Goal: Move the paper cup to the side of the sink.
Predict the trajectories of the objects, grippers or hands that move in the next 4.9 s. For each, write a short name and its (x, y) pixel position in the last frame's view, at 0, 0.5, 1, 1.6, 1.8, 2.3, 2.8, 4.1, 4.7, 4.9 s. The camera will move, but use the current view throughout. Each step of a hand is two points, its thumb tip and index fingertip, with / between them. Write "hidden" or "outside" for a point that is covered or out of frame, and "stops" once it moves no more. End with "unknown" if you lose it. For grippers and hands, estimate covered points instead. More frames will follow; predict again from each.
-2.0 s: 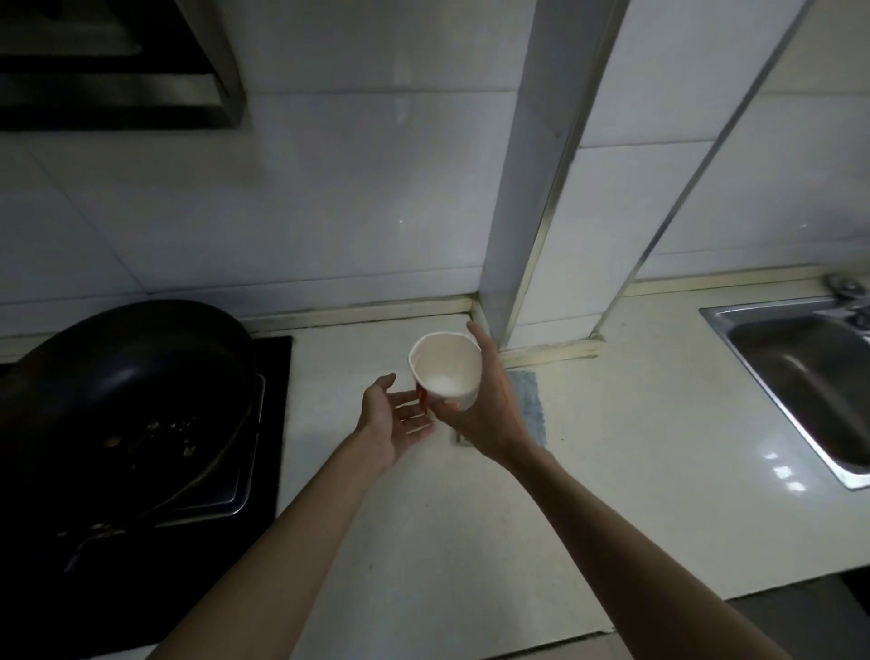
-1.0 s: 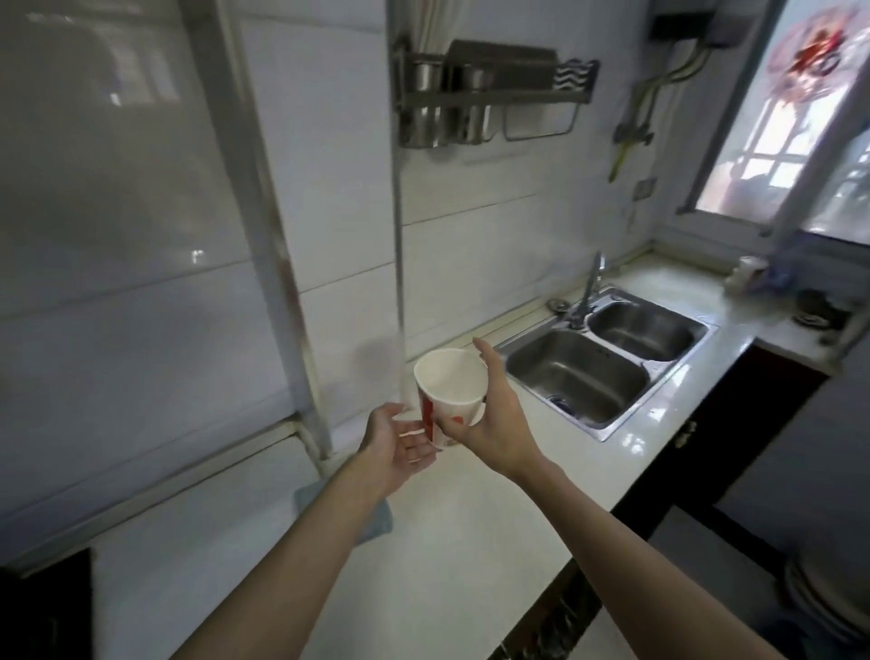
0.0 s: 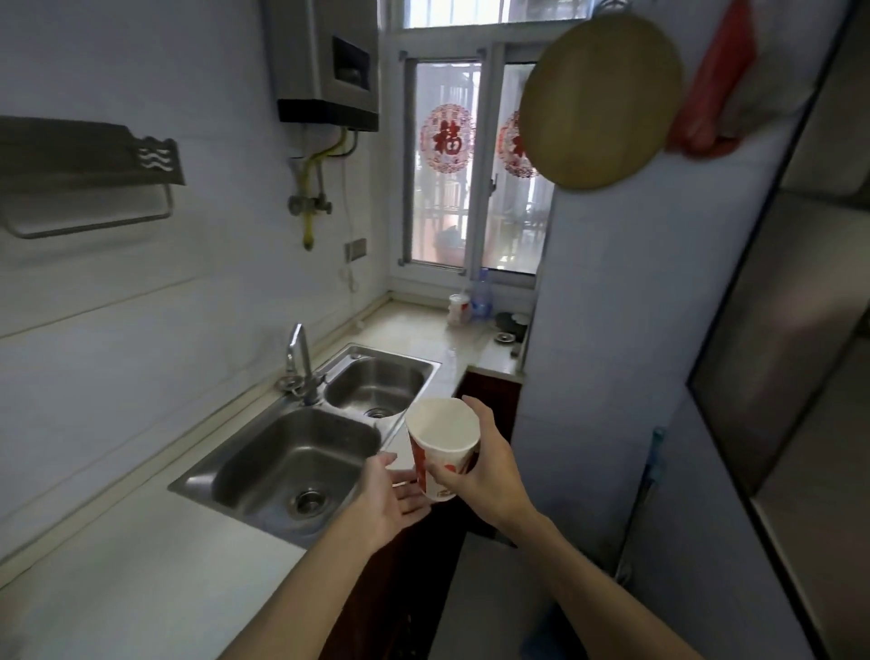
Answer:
open white paper cup with red print: (443, 445) (474, 362) (485, 324) (507, 303) (502, 304) (477, 293) (467, 305) (459, 322) stops
left hand: (396, 456)/(423, 476) (442, 382)/(461, 399) (456, 344)/(471, 360) (479, 323)/(492, 335) (475, 323)/(487, 334) (452, 313)/(465, 319) (448, 319)/(457, 327) (439, 328)/(442, 335) (436, 282)/(426, 284) (422, 275)/(409, 274)
right hand: (423, 464)/(456, 399) (461, 377)/(487, 338) (473, 335)/(498, 311) (497, 312)/(513, 293) (493, 317)/(506, 295) (469, 306)/(482, 290) (460, 317)/(472, 301) (453, 334)/(466, 319) (456, 287)/(456, 281) (441, 277)/(440, 270)

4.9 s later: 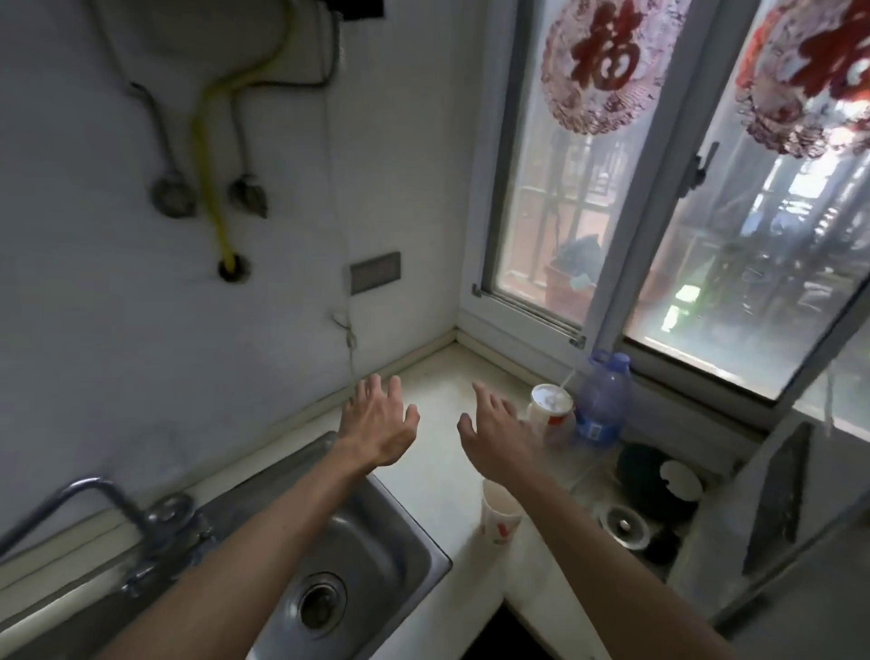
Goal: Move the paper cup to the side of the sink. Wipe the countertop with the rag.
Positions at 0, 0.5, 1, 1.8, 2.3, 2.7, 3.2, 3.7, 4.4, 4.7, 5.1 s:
left hand: (411, 401)/(394, 383) (70, 486)/(51, 465) unknown
right hand: (464, 412)/(475, 382) (140, 480)/(176, 416) outside unknown

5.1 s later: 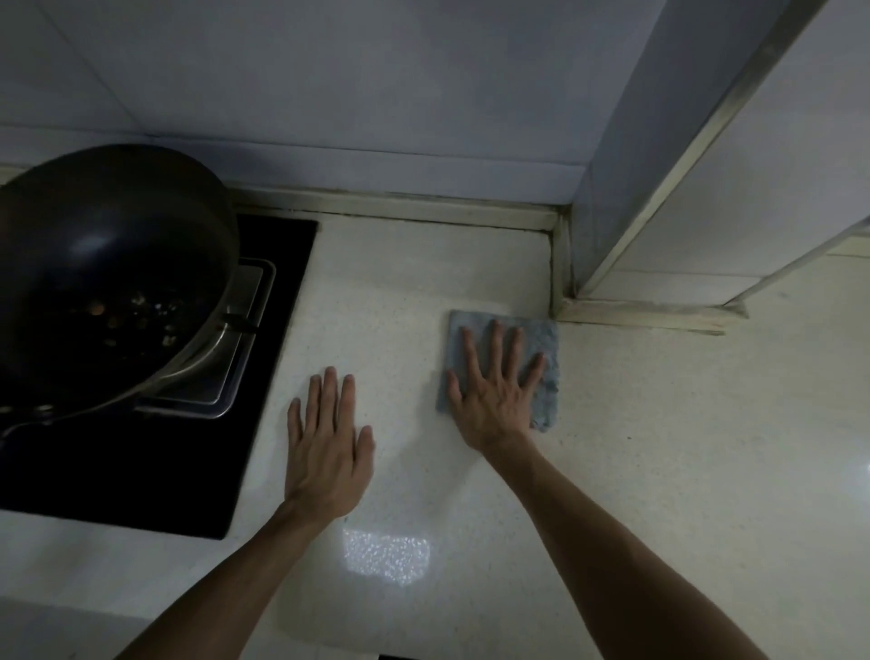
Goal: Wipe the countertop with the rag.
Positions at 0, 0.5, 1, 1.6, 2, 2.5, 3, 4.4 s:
blue-grey rag: (500, 369) (532, 475) (451, 396) (568, 422) (451, 430) (550, 390) (445, 455) (450, 425)
right hand: (446, 373)/(474, 325) (482, 502)/(497, 438) (392, 418)/(410, 358) (508, 422)/(547, 371) (399, 457)/(417, 398) (493, 389)/(529, 340) (394, 489)/(408, 426) (394, 440)/(418, 384)

